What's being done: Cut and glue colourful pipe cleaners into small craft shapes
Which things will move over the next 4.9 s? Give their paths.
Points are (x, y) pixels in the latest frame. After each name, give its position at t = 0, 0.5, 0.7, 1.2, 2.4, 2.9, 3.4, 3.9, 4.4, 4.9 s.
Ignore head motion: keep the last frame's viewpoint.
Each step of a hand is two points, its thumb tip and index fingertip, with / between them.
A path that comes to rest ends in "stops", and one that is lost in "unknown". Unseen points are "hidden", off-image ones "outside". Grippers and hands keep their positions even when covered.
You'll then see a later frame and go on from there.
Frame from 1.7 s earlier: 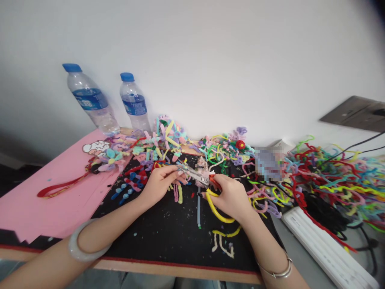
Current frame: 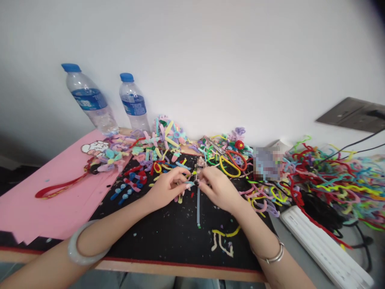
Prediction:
blue and yellow pipe cleaner petal: (191, 185) (200, 180) (193, 186) (190, 188) (192, 190) (193, 189) (185, 206) (185, 211) stops
left hand: (190, 185)/(190, 177) (179, 168)/(174, 184) (189, 185)/(183, 196) (188, 185)/(178, 199) (188, 189)/(178, 200) (171, 162)/(172, 170) (169, 160)/(169, 172) (166, 157)/(169, 141) (170, 164)/(173, 165) (164, 167)/(166, 171)
right hand: (200, 181)/(201, 182) (208, 182)/(208, 193) (202, 188)/(202, 198) (198, 190)/(197, 200) (195, 193)/(196, 204) (201, 191)/(205, 202) (189, 208)/(197, 216) (195, 199)/(204, 213) (198, 196)/(207, 211) (199, 194)/(206, 209)

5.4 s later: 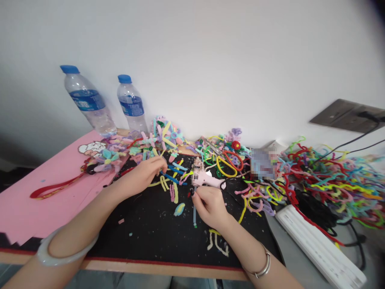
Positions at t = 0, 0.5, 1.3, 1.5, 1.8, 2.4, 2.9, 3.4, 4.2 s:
bunch of short pale yellow pipe cleaners: (164, 183) (164, 183) (167, 178) (174, 188) (178, 213) (180, 211) (180, 191) stops
left hand: (160, 167)/(166, 174) (164, 178)/(164, 176) (169, 176)/(172, 170) (175, 188)/(180, 172) (180, 214)/(193, 181) (183, 209)/(193, 176) (182, 188)/(185, 176) (181, 181)/(177, 179) (182, 178)/(177, 177)
right hand: (195, 193)/(204, 207) (195, 193)/(205, 206) (197, 192)/(206, 204) (199, 190)/(198, 195) (197, 190)/(196, 182) (202, 183)/(201, 185) (204, 181)/(204, 182) (192, 195)/(191, 196) (192, 196)/(194, 200)

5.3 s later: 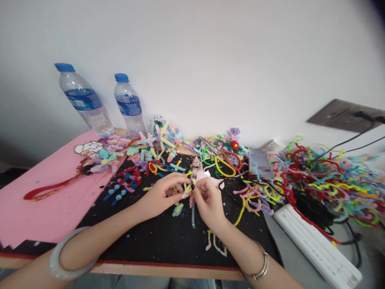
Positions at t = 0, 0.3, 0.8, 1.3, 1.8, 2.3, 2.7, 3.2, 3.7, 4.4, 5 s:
left hand: (184, 194)/(191, 186) (186, 196)/(189, 174) (183, 197)/(187, 168) (185, 190)/(183, 178) (182, 189)/(184, 191) (183, 185)/(182, 191) (184, 189)/(182, 194) (184, 189)/(184, 196) (183, 188)/(179, 197) (182, 187)/(180, 196) (181, 187)/(176, 197)
right hand: (195, 188)/(195, 190) (198, 186)/(200, 189) (200, 183)/(203, 188) (194, 190)/(197, 193) (198, 194)/(192, 179) (195, 193)/(188, 182) (189, 191)/(187, 190) (191, 189)/(188, 193) (192, 187)/(193, 191) (191, 189)/(194, 181) (187, 196)/(186, 187)

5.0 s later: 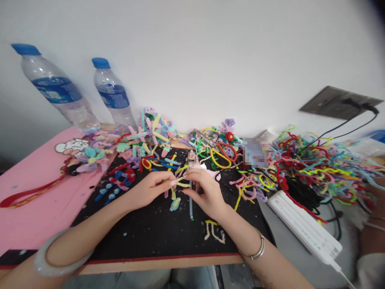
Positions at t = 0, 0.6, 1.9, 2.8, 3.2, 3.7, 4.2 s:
bunch of short pale yellow pipe cleaners: (181, 183) (184, 188) (182, 188) (184, 188) (183, 191) (183, 189) (178, 182)
left hand: (178, 182)/(173, 192) (180, 187)/(173, 197) (179, 182)/(173, 191) (180, 186)/(177, 195) (181, 186)/(175, 196) (182, 187)/(177, 198) (180, 178)/(182, 182)
right hand: (184, 191)/(182, 182) (185, 191)/(181, 189) (187, 190)/(180, 184) (189, 180)/(187, 185) (184, 192)/(181, 190) (186, 184)/(191, 194) (186, 185)/(189, 178)

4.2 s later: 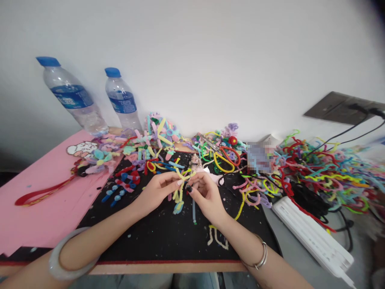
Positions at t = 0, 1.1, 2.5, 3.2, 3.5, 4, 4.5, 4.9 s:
bunch of short pale yellow pipe cleaners: (182, 185) (185, 194) (182, 179) (185, 181) (187, 181) (185, 180) (184, 184) (185, 184)
left hand: (184, 181)/(185, 185) (185, 190)/(183, 189) (179, 178)/(180, 172) (184, 183)/(184, 177) (184, 185)/(186, 179) (182, 181)/(180, 176) (184, 186)/(181, 186) (183, 187)/(182, 187)
right hand: (189, 188)/(193, 182) (189, 189)/(186, 187) (183, 195)/(190, 188) (193, 182)/(191, 189) (195, 178)/(197, 187) (194, 175)/(194, 185) (188, 182)/(189, 182) (188, 184)/(191, 187)

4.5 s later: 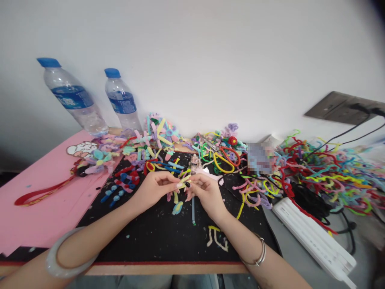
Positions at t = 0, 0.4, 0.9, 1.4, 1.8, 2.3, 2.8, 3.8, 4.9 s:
bunch of short pale yellow pipe cleaners: (183, 184) (184, 185) (185, 189) (185, 187) (185, 187) (183, 192) (182, 194) (184, 193) (183, 205)
left hand: (183, 186)/(180, 186) (182, 187)/(181, 188) (182, 189)/(183, 187) (180, 186)/(182, 189) (181, 185)/(179, 194) (182, 189)/(181, 195) (185, 197)/(174, 209) (181, 195)/(176, 204) (186, 204)/(173, 219)
right hand: (187, 182)/(188, 183) (187, 184)/(191, 187) (188, 181)/(193, 186) (189, 182)/(192, 186) (192, 183)/(193, 188) (189, 187)/(190, 195) (186, 191)/(186, 197) (187, 190)/(191, 204) (187, 196)/(197, 207)

